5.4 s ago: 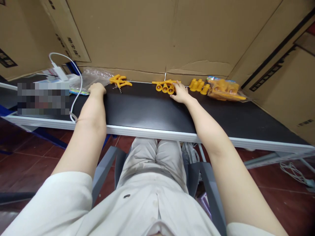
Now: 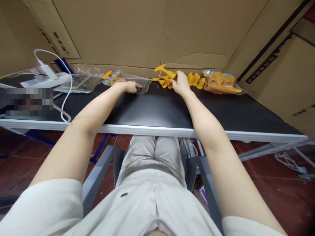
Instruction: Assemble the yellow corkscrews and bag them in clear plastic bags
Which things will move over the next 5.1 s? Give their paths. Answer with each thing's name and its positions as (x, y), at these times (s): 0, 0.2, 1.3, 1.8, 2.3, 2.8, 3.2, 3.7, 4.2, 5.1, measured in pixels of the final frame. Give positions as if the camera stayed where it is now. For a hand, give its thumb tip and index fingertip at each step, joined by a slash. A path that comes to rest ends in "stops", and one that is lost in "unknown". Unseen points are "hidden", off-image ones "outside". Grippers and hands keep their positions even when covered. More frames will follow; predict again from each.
clear plastic bag with colorful header: (127, 83) (126, 83) (141, 86) (145, 87) stops
yellow corkscrew: (166, 72) (158, 77) (160, 85) (152, 89) (148, 89) (143, 90) (142, 90) (137, 89) stops
yellow corkscrew: hidden hidden hidden hidden hidden hidden (179, 83) (181, 82) (177, 82) (167, 80)
left hand: (136, 92)/(143, 88) (142, 88)/(140, 88) (158, 86)/(161, 85) (135, 84)/(129, 82) (128, 85)/(132, 80) (136, 87)/(140, 84) (133, 89)/(137, 87) (130, 90)/(128, 85) (133, 87)/(128, 83) (133, 87)/(132, 87)
right hand: (168, 81)/(170, 75) (162, 85)/(163, 77) (159, 91)/(158, 86) (158, 96)/(158, 92) (151, 96)/(154, 94) (150, 96)/(150, 92) (152, 94)/(151, 90) (180, 86)/(183, 82) unknown

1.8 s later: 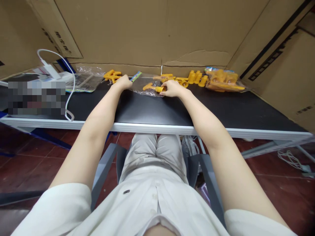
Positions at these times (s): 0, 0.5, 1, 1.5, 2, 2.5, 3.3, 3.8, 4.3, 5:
clear plastic bag with colorful header: (147, 85) (151, 86) (151, 87) (150, 86) (148, 84) (149, 84) (149, 86) (153, 89) (154, 89) (154, 87)
yellow corkscrew: (154, 88) (150, 87) (145, 88) (143, 88) (138, 87) (138, 88) (140, 89) (144, 93) (144, 91) (143, 90)
yellow corkscrew: hidden hidden hidden (181, 81) (183, 80) (179, 80) (169, 78) (156, 86) (153, 85) (149, 84)
left hand: (136, 83)/(131, 81) (130, 84)/(134, 79) (138, 85)/(142, 82) (134, 87)/(139, 86) (131, 88)/(130, 84) (135, 86)/(130, 82) (134, 85)/(134, 85) (141, 89)/(143, 89) (142, 87)/(143, 87) (139, 87)/(140, 86)
right hand: (160, 95)/(160, 91) (153, 95)/(156, 92) (152, 94)/(151, 90) (154, 92)/(153, 88) (181, 84)/(185, 80) unknown

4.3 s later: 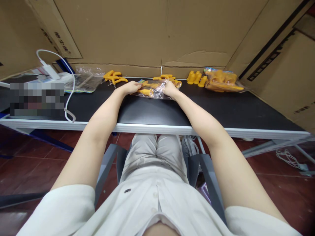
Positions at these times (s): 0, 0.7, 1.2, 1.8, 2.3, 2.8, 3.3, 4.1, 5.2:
yellow corkscrew: (154, 85) (149, 84) (143, 84) (143, 83) (143, 84) stops
yellow corkscrew: hidden hidden hidden (166, 81) (169, 80) (178, 68) (167, 90) (164, 86) (158, 87)
left hand: (142, 88)/(143, 87) (139, 87)/(140, 86) (133, 89)/(133, 84) (136, 86)/(139, 82) (136, 88)/(139, 82) (136, 87)/(139, 83) (137, 88)/(140, 82) (142, 83)/(142, 84) (137, 79)/(138, 80)
right hand: (148, 89)/(153, 86) (163, 84)/(162, 85) (171, 89)/(168, 79) (167, 88)/(166, 80) (171, 82)/(173, 78) (173, 67)/(177, 52) (163, 88)/(164, 78) (163, 89)/(167, 86) (161, 88)/(163, 85)

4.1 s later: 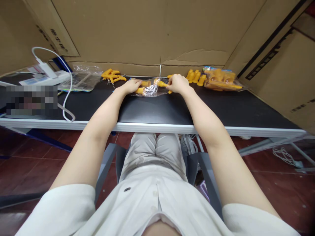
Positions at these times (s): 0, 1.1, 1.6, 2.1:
yellow corkscrew: (163, 85) (157, 86) (153, 88) (150, 91)
left hand: (141, 82)/(141, 82) (135, 77)/(137, 78) stops
right hand: (163, 88)/(166, 85) (160, 87)/(162, 84) (156, 90)/(156, 86) (150, 93)/(147, 92)

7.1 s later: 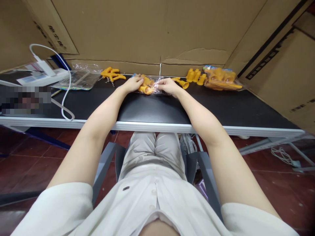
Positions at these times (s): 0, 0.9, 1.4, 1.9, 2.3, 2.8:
yellow corkscrew: (181, 83) (181, 83) (178, 81) (174, 80) (170, 80) (160, 84)
left hand: (142, 79)/(144, 79) (141, 75)/(141, 74) (139, 77)/(139, 76) stops
right hand: (153, 89)/(155, 87) (149, 79)/(153, 84) (178, 84)/(179, 82) unknown

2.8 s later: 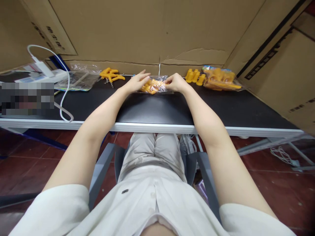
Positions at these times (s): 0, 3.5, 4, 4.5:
clear plastic bag with colorful header: (154, 85) (148, 86) (152, 94) (155, 94)
right hand: (165, 89)/(163, 86) (160, 82)/(163, 82) (171, 81)/(172, 79) (171, 84)/(171, 81)

